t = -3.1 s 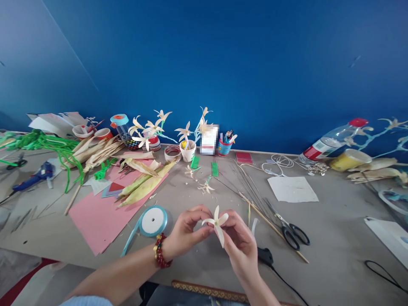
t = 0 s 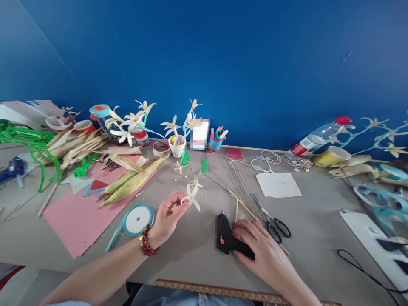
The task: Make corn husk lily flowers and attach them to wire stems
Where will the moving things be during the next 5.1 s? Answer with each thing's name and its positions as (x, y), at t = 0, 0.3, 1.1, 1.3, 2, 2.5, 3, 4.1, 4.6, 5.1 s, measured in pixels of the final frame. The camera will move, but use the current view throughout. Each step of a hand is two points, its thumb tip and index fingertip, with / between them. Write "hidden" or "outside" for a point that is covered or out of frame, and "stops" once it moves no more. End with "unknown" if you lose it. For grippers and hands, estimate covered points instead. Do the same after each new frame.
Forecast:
black hot glue gun: (231, 240) (249, 223) (202, 248) (202, 244) (204, 243) (205, 243) (206, 244) (206, 242) (205, 243) hidden
right hand: (240, 247)/(233, 236) (257, 235)/(246, 223) (207, 246)/(204, 243) (207, 243)/(205, 242) (207, 240)/(207, 242) (208, 240)/(208, 244) (208, 239)/(209, 245) stops

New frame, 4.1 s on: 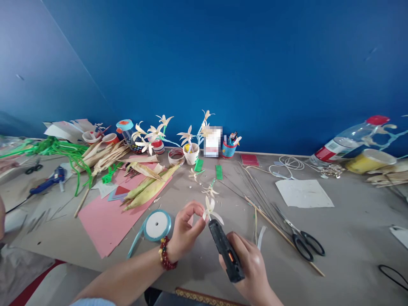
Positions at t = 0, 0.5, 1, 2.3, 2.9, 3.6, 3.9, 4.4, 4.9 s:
corn husk lily flower on wire stem: (210, 211) (211, 212) (204, 202) (201, 197) (201, 197) (201, 198) (208, 211) (211, 219) (214, 219)
black hot glue gun: (226, 250) (226, 251) hidden (258, 258) stops
single corn husk petal: hidden hidden hidden hidden hidden (223, 195) (222, 221) (222, 234) (226, 240)
left hand: (206, 215)/(202, 221) (206, 215)/(203, 222) (201, 208)/(198, 212) (198, 203)/(197, 209) (198, 203)/(196, 210) (202, 207)/(200, 211) (206, 219)/(205, 222) (210, 228)/(208, 227) (211, 226)/(208, 228)

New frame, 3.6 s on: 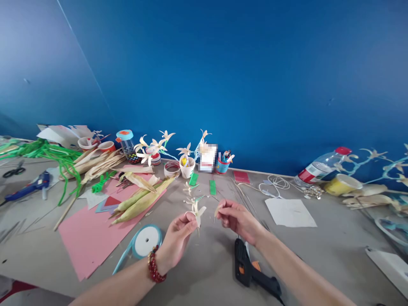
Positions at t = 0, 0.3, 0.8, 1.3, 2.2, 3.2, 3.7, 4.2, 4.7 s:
corn husk lily flower on wire stem: (196, 213) (202, 227) (205, 235) (208, 235) (205, 227) (206, 227) (207, 234) (208, 241) (209, 243)
single corn husk petal: (217, 211) (216, 237) (216, 251) (220, 257) (208, 234) (207, 233) hidden hidden hidden
left hand: (197, 222)/(194, 226) (201, 234)/(199, 238) (204, 244)/(202, 244) (205, 242)/(202, 244) (203, 234)/(199, 239) (205, 236)/(199, 239) (202, 237)/(201, 242) (202, 241)/(204, 246) (202, 245)/(204, 247)
right hand: (219, 209)/(220, 213) (218, 236)/(219, 239) (223, 250)/(217, 254) (224, 254)/(222, 258) (212, 235)/(210, 234) (213, 236)/(213, 232) (211, 240)/(214, 235) (212, 247)/(209, 243) (212, 246)/(208, 246)

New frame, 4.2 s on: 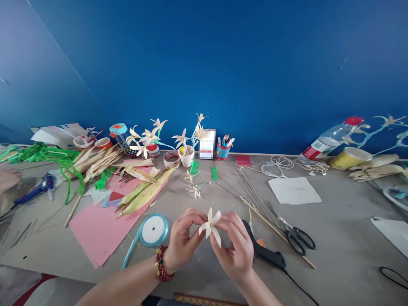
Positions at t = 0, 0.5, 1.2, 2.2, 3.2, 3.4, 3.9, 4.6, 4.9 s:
corn husk lily flower on wire stem: (210, 225) (211, 227) (207, 213) (209, 216) (210, 219) (209, 223) (210, 226) (204, 208) (209, 211)
left hand: (205, 226)/(207, 230) (205, 229)/(207, 231) (203, 218)/(200, 223) (204, 222)/(202, 226) (204, 224)/(203, 229) (204, 225)/(203, 230) (205, 226)/(205, 230) (203, 215)/(202, 215) (206, 217)/(204, 219)
right hand: (215, 230)/(211, 227) (215, 229)/(210, 230) (210, 221)/(209, 218) (216, 223)/(213, 227) (215, 225)/(217, 221) (213, 226)/(217, 214) (211, 229)/(210, 228) (214, 220)/(212, 214) (211, 219)/(210, 221)

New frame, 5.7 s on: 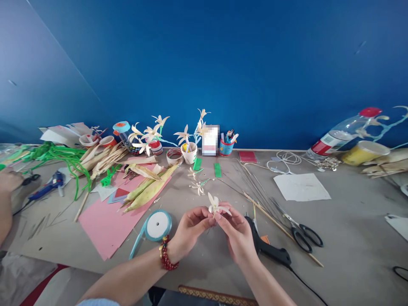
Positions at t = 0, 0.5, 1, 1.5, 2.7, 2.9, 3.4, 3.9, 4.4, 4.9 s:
corn husk lily flower on wire stem: (215, 207) (214, 211) (218, 217) (224, 220) (223, 222) (223, 222) (223, 222) (226, 226) (225, 226) (222, 234)
left hand: (214, 218)/(212, 221) (210, 215)/(211, 212) (207, 231)/(217, 231) (214, 241)/(224, 240) (215, 229)/(220, 232) (215, 229)/(220, 232) (214, 228)/(221, 230) (206, 227)/(214, 229) (204, 218)/(211, 215) (222, 219)/(218, 229)
right hand: (217, 214)/(216, 216) (218, 216)/(216, 220) (223, 225)/(221, 224) (227, 225)/(227, 230) (226, 228)/(227, 232) (226, 229)/(228, 234) (226, 229)/(228, 233) (228, 231)/(230, 238) (230, 231)/(230, 237) (224, 233)/(223, 239)

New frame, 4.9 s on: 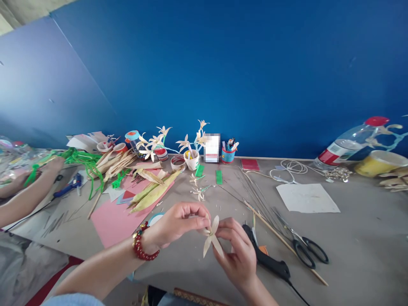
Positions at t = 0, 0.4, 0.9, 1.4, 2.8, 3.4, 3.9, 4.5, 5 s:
corn husk lily flower on wire stem: (212, 235) (211, 236) (211, 236) (211, 238) (223, 221) (221, 221) (216, 220) (218, 214) (221, 208)
left hand: (212, 220)/(209, 230) (210, 222)/(207, 232) (210, 221)/(205, 229) (208, 219)/(202, 227) (208, 223)/(209, 224) (214, 223)/(216, 224) (211, 224)/(214, 222) (212, 221)/(212, 223) (216, 212)/(214, 212)
right hand: (215, 236)/(213, 240) (215, 236)/(212, 240) (216, 237)/(212, 239) (215, 238)/(211, 242) (222, 227)/(220, 228) (222, 225)/(219, 225) (219, 225)/(215, 224) (219, 220)/(216, 222) (223, 219)/(221, 213)

